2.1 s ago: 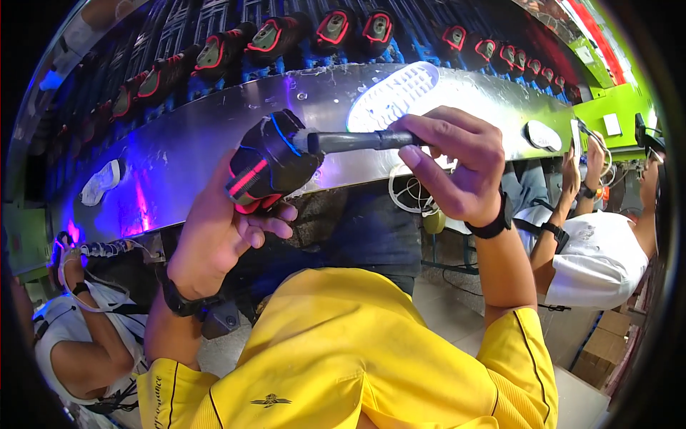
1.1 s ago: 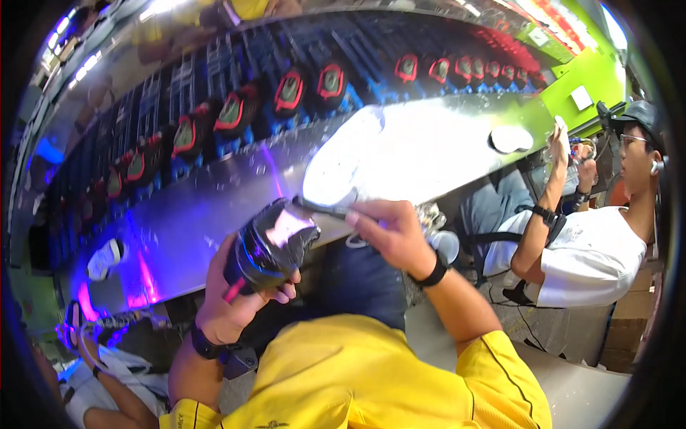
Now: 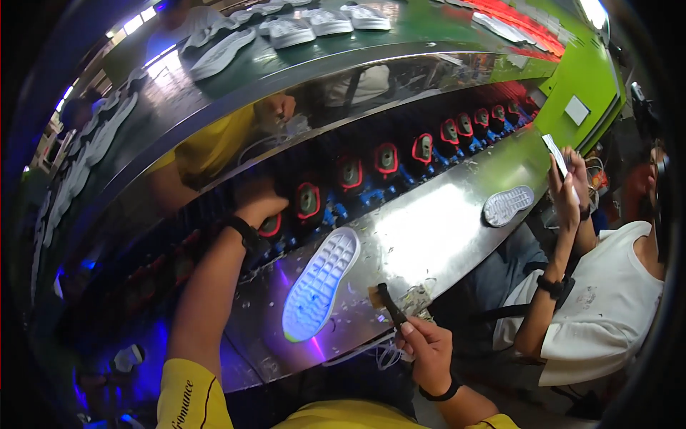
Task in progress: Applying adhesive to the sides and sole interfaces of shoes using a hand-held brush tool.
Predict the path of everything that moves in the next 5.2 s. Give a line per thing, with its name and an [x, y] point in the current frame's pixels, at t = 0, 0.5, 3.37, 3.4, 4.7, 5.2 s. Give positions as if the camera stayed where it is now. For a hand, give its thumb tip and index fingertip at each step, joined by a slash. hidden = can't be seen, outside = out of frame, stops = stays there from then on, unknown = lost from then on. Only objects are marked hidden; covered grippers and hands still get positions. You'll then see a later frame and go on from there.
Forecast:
black-handled adhesive brush: [394, 311] [355, 339] [267, 384] [267, 384] [246, 336] [261, 343]
black shoe with red trim: [268, 214] [203, 267] [231, 374] [231, 373] [212, 320] [217, 342]
left hand: [288, 192]/[279, 177] [178, 261]/[192, 259] [242, 380]/[216, 366] [242, 379]/[215, 365] [219, 345]/[198, 310] [220, 363]/[196, 320]
right hand: [404, 325]/[391, 323] [367, 360]/[357, 352] [283, 397]/[282, 390] [284, 398]/[282, 391] [262, 350]/[259, 341] [277, 358]/[277, 353]

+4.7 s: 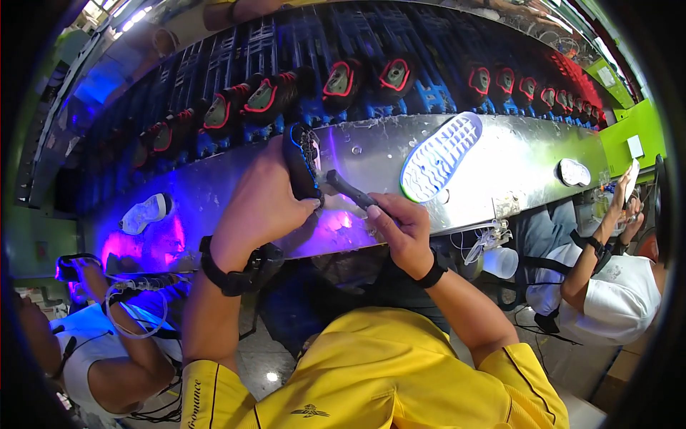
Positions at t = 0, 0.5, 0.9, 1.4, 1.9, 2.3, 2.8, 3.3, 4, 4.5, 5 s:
black-handled adhesive brush: [352, 192] [370, 204] [380, 227] [386, 238] [397, 266] [406, 237] [412, 208] [414, 204] [428, 228] [446, 241] [478, 163]
black shoe with red trim: [303, 166] [297, 200] [325, 248] [329, 248] [311, 237] [321, 229] [323, 225] [331, 236] [361, 243] [361, 230] [439, 187]
left hand: [311, 197]/[300, 145] [307, 221]/[282, 161] [329, 270]/[299, 193] [328, 267]/[302, 193] [302, 227]/[287, 174] [292, 197]/[298, 177] [295, 213]/[331, 223] [308, 237]/[354, 252] [331, 223]/[332, 182] [325, 202]/[345, 192] [406, 168]/[432, 157]
right hand: [369, 214]/[366, 203] [389, 225]/[382, 222] [411, 247]/[405, 236] [418, 257]/[413, 246] [430, 277]/[425, 265] [451, 254]/[449, 234] [463, 222]/[462, 200] [451, 216]/[443, 196] [469, 235]/[460, 225] [482, 244]/[474, 226] [492, 190]/[487, 190]

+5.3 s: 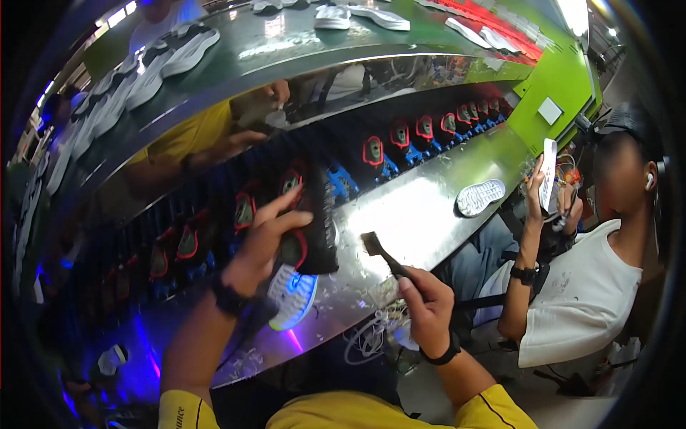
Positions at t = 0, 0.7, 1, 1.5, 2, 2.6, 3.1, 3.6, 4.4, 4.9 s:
black-handled adhesive brush: [388, 258] [376, 294] [356, 314] [275, 345] [246, 352] [244, 387] [254, 398] [260, 384] [231, 353] [241, 358]
black shoe with red trim: [311, 220] [341, 174] stops
black shoe with red trim: [245, 209] [251, 203] [231, 224] [186, 346] [222, 391] [222, 392] [223, 387] [229, 371] [196, 337] [195, 345]
left hand: [304, 215]/[307, 187] [272, 182]/[263, 169] [227, 212]/[229, 206] [212, 369]/[176, 337] [234, 398]/[202, 391] [231, 398]/[202, 389] [231, 392]/[203, 379] [232, 381]/[197, 360] [208, 362]/[184, 333] [204, 366]/[165, 328]
right hand: [398, 286]/[395, 275] [386, 318]/[380, 305] [366, 338]/[361, 327] [288, 359]/[295, 356] [259, 362]/[267, 366] [265, 395]/[268, 398] [274, 409]/[272, 403] [284, 399]/[278, 389] [249, 364]/[245, 354] [257, 370]/[257, 361]

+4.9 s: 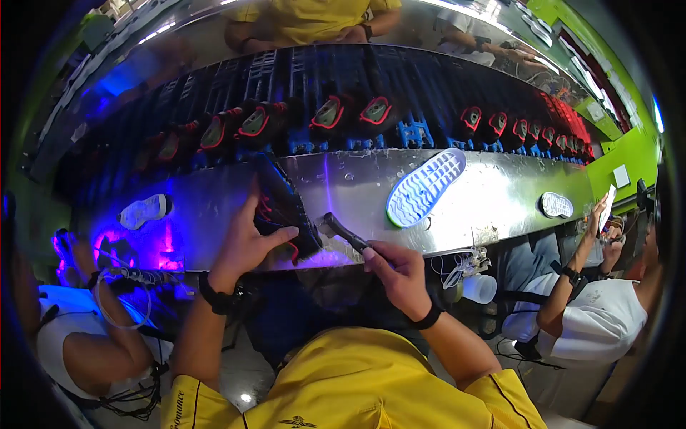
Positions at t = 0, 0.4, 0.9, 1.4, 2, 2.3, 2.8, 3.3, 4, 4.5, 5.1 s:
black-handled adhesive brush: [349, 237] [357, 245] [367, 260] [385, 261] [397, 223] [395, 220] [409, 223] [498, 218] [486, 233] [435, 252] [351, 229]
black shoe with red trim: [285, 211] [308, 253] [310, 251] [313, 247] [318, 238] [319, 246] [336, 255] [443, 136] [473, 122] stops
black shoe with red trim: [329, 112] [329, 112] [329, 112] [329, 112] [329, 112] [329, 112] [329, 112] [329, 112] [359, 112] [342, 163] [291, 256]
left hand: [295, 234]/[266, 178] [314, 268]/[283, 199] [307, 257]/[287, 197] [295, 219]/[295, 195] [291, 232]/[323, 248] [298, 247]/[337, 262] [317, 246]/[351, 265] [441, 135]/[437, 112] [384, 112]/[381, 95] [335, 149]/[335, 131] [304, 266]/[290, 230]
right hand: [365, 254]/[363, 247] [383, 260]/[381, 251] [396, 273]/[393, 262] [421, 273]/[419, 257] [435, 236]/[437, 212] [425, 233]/[422, 213] [431, 237]/[427, 232] [504, 230]/[491, 237] [496, 249]/[485, 239] [446, 276]/[440, 265] [366, 245]/[364, 254]

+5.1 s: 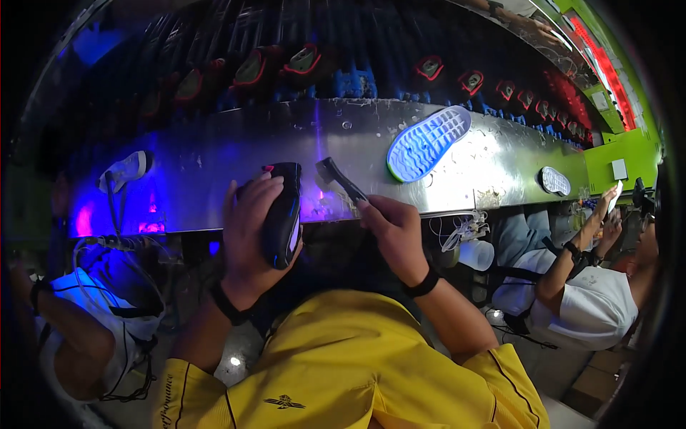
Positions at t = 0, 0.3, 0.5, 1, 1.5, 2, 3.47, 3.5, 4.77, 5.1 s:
black-handled adhesive brush: [346, 184] [327, 183] [323, 196] [329, 229] [366, 219] [348, 166] [361, 181] [362, 185] [416, 173] [417, 173]
black shoe with red trim: [280, 214] [280, 224] [278, 224] [282, 220] [310, 195] [299, 154] [310, 208] [311, 206] [330, 190] [318, 193]
left hand: [295, 225]/[281, 184] [294, 233]/[279, 203] [293, 233]/[276, 205] [298, 230]/[282, 193] [311, 205]/[302, 155] [301, 180]/[292, 128] [308, 223]/[285, 146] [308, 221]/[285, 145] [288, 163]/[326, 191] [293, 181]/[333, 203]
right hand: [363, 202]/[359, 212] [342, 199]/[344, 201] [340, 210]/[341, 216] [352, 247]/[345, 248] [391, 242]/[389, 229] [373, 187]/[369, 171] [390, 206]/[389, 192] [391, 209]/[390, 195] [452, 189]/[455, 169] [450, 189]/[451, 171]

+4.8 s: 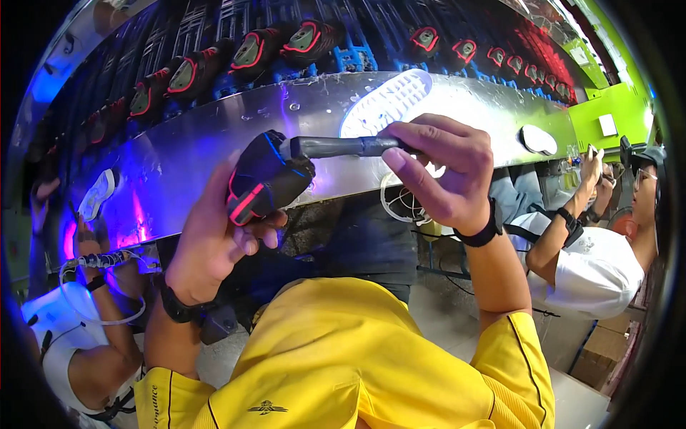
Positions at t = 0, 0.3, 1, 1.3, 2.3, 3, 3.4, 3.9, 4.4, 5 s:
black-handled adhesive brush: [343, 146] [346, 146] [356, 162] [362, 159] [440, 154] [331, 169] [285, 172] [278, 203] [277, 223] [297, 232]
black shoe with red trim: [268, 177] [261, 181] [270, 191] [299, 194] [403, 37] stops
black shoe with red trim: [252, 50] [252, 50] [252, 50] [252, 50] [262, 54] [226, 140] [246, 221] [244, 228] [242, 227] [253, 210]
left hand: [223, 158]/[269, 178] [236, 173]/[279, 188] [252, 193]/[300, 208] [262, 165]/[298, 168] [308, 36]/[306, 20] [237, 169]/[200, 119] [248, 232]/[222, 204] [250, 237]/[221, 216] [248, 233]/[221, 213] [254, 209]/[226, 177]
right hand: [388, 158]/[390, 135] [387, 158]/[389, 137] [382, 169]/[379, 160] [389, 173]/[387, 169] [445, 175]/[434, 166] [348, 190]/[349, 204] [303, 185]/[306, 200] [298, 216]/[299, 222] [301, 235]/[296, 240] [319, 252]/[314, 241]

